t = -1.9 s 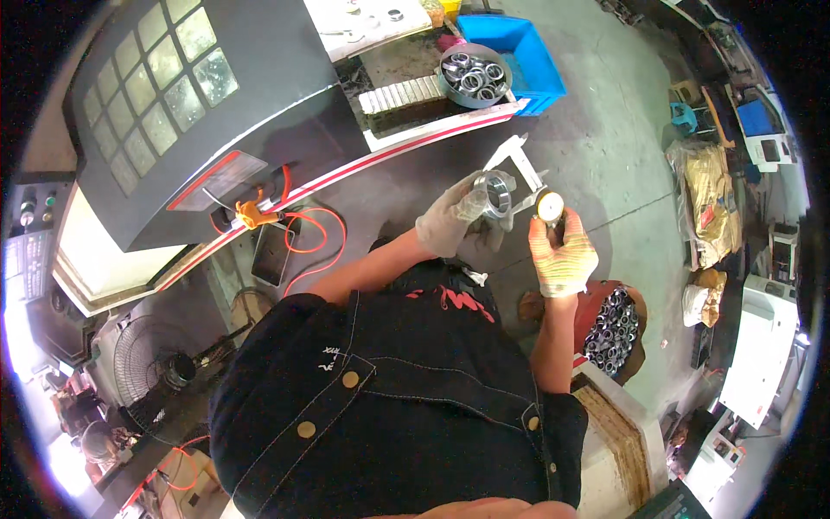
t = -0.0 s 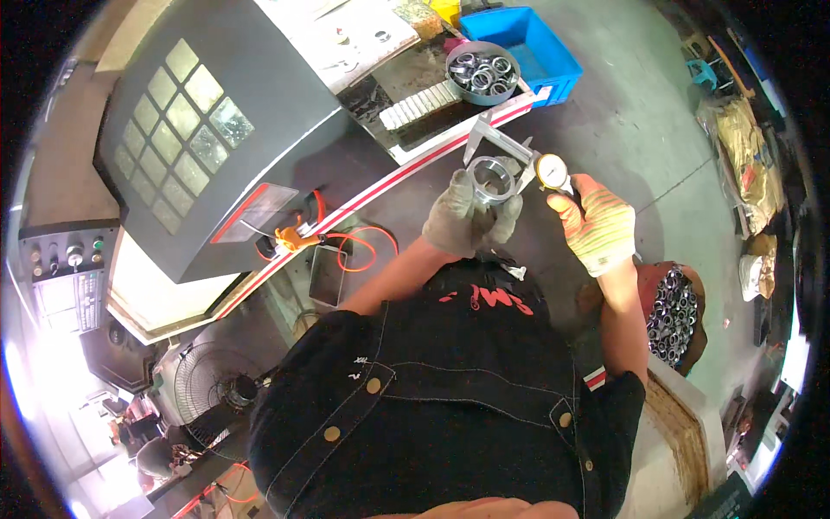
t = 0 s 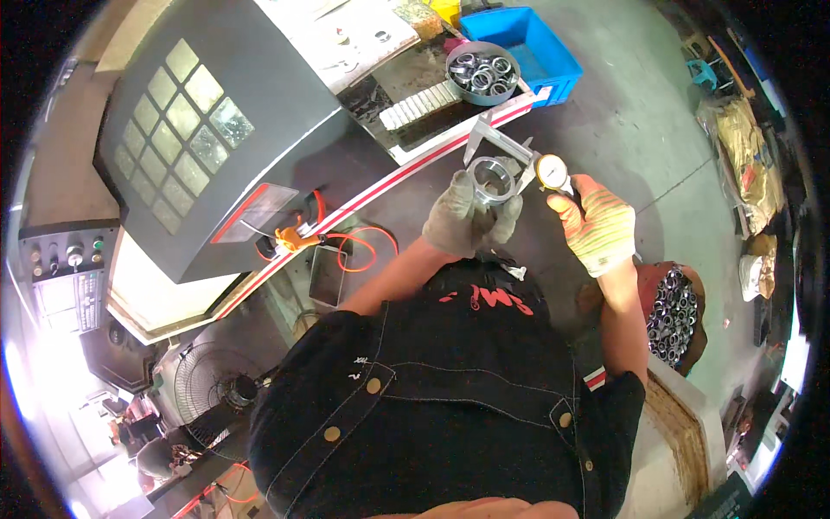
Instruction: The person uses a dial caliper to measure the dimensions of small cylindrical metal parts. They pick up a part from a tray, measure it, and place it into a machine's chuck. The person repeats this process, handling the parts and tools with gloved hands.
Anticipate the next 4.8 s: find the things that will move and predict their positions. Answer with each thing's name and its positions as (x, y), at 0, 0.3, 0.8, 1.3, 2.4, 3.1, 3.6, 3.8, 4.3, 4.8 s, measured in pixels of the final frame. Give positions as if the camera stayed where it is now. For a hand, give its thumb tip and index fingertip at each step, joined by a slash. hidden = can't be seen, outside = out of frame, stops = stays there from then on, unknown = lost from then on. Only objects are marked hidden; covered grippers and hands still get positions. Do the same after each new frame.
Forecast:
dial caliper: (537, 162) (538, 164) (542, 164) (538, 164) (555, 177) (530, 155) stops
machined metal ring: (492, 179) (494, 181) (497, 181) (491, 185) (505, 200) (480, 183) (482, 181) stops
left hand: (455, 172)/(510, 173) (458, 172)/(514, 176) (464, 168)/(519, 175) (450, 180)/(514, 185) (483, 197)/(535, 195) (435, 180)/(503, 177) (436, 179)/(507, 180) (436, 183)/(509, 182) (437, 174)/(507, 178) (445, 173)/(510, 181)
right hand: (553, 195)/(571, 182) (554, 196)/(574, 185) (556, 197)/(578, 190) (555, 200)/(578, 186) (564, 210)/(585, 189) (556, 189)/(586, 175) (556, 192)/(583, 169) (559, 195)/(587, 180) (557, 198)/(582, 171) (559, 193)/(587, 180)

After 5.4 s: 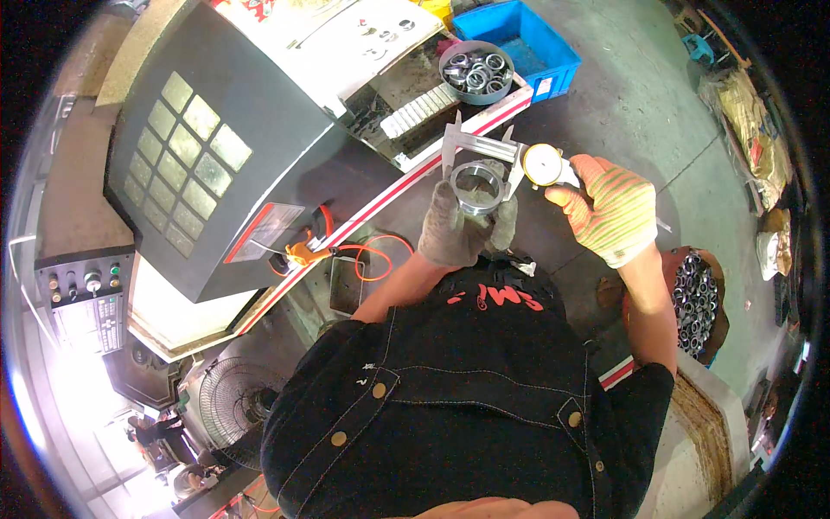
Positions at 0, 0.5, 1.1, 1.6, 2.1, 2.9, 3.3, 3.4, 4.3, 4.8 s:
dial caliper: (524, 157) (528, 164) (568, 171) (587, 175) (578, 171) (579, 170) (577, 170) (575, 169) (569, 163) (564, 164)
machined metal ring: (477, 187) (480, 195) (516, 202) (526, 197) (514, 197) (515, 195) (514, 192) (510, 190) stops
left hand: (433, 186)/(504, 184) (437, 199)/(507, 191) (507, 221)/(535, 185) (538, 226)/(548, 185) (527, 220)/(535, 178) (526, 214)/(533, 180) (526, 211)/(532, 177) (518, 205)/(534, 175) (504, 203)/(531, 177) (500, 204)/(524, 180)
right hand: (552, 191)/(581, 173) (555, 196)/(582, 172) (570, 203)/(591, 179) (582, 205)/(600, 186) (579, 202)/(599, 184) (580, 203)/(601, 185) (579, 200)/(600, 182) (579, 199)/(600, 181) (578, 197)/(603, 173) (575, 197)/(599, 171)

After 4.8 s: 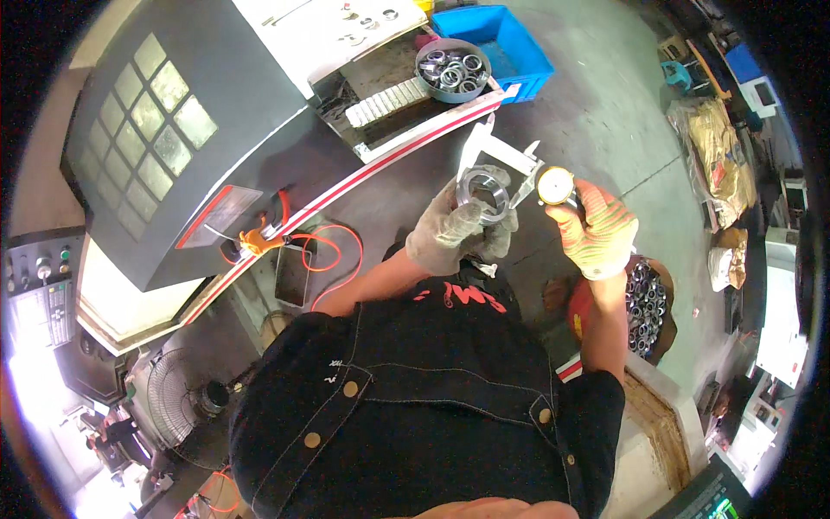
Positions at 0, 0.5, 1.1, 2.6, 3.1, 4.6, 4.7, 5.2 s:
dial caliper: (541, 173) (539, 174) (540, 174) (531, 177) (530, 176) (538, 192) (541, 195) (543, 197)
machined metal ring: (484, 196) (485, 193) (487, 193) (483, 202) (483, 201) (508, 212) (510, 218) (509, 222)
left hand: (480, 206)/(500, 184) (481, 199)/(500, 185) (476, 195)/(509, 186) (468, 210)/(502, 194) (469, 205)/(503, 193) (501, 231)/(527, 199) (506, 235)/(530, 204) (505, 241)/(530, 211)
right hand: (548, 205)/(573, 182) (547, 206)/(573, 185) (548, 205)/(573, 186) (544, 213)/(571, 190) (544, 212)/(570, 193) (546, 227)/(555, 217) stops

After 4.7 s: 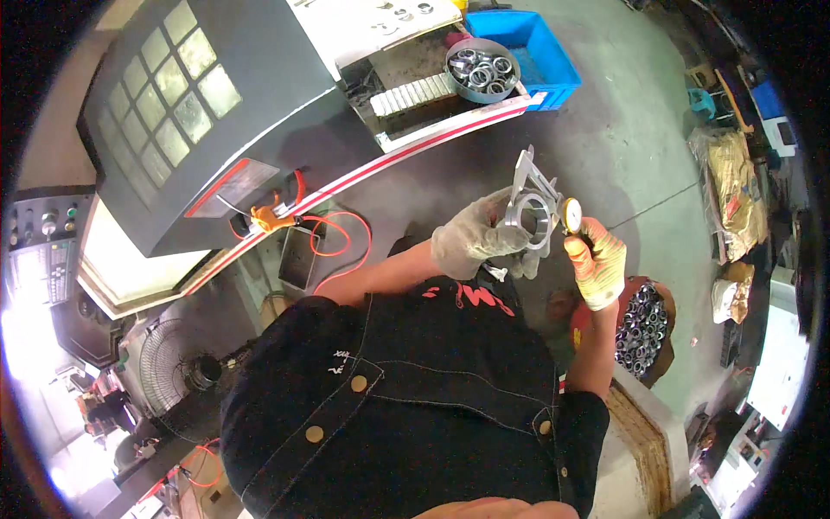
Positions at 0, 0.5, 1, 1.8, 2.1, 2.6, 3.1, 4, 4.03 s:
dial caliper: (560, 202) (562, 205) (558, 199) (560, 198) (556, 196) (544, 154) (536, 160) (570, 183) (573, 185)
machined metal ring: (529, 221) (527, 225) (524, 217) (519, 216) (512, 219) (500, 170) (490, 175) (532, 204) (533, 206)
left hand: (524, 237)/(549, 210) (523, 243)/(549, 217) (518, 235)/(544, 203) (502, 236)/(532, 206) (502, 239)/(533, 209) (475, 174)/(514, 161) (468, 184)/(506, 161) (511, 218)/(543, 199) (514, 220)/(545, 201)
right hand: (564, 239)/(571, 230) (566, 239)/(573, 230) (563, 235)/(575, 223) (568, 234)/(585, 218) (569, 236)/(593, 223) (565, 190)/(591, 189) (562, 197)/(588, 189) (579, 220)/(600, 203) (581, 221)/(602, 204)

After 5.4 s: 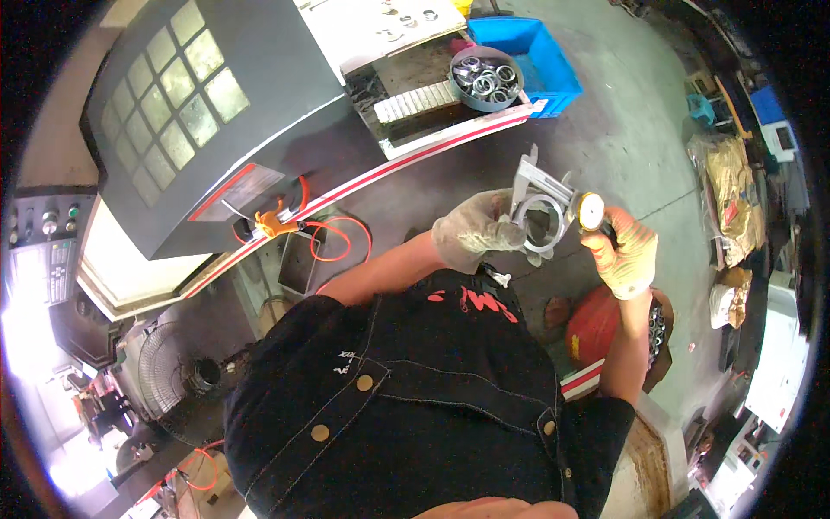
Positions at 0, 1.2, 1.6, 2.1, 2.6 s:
dial caliper: (576, 200) (548, 159) (548, 164) (555, 172) (562, 181)
machined metal ring: (538, 222) (506, 176) (508, 181) (511, 190) (520, 202)
left hand: (522, 237)/(552, 212) (478, 174)/(525, 163) (476, 180)/(525, 171) (486, 197)/(527, 178) (500, 213)/(534, 186)
right hand: (579, 233)/(599, 217) (573, 193)/(597, 186) (573, 197)/(596, 186) (576, 210)/(600, 195) (581, 221)/(607, 204)

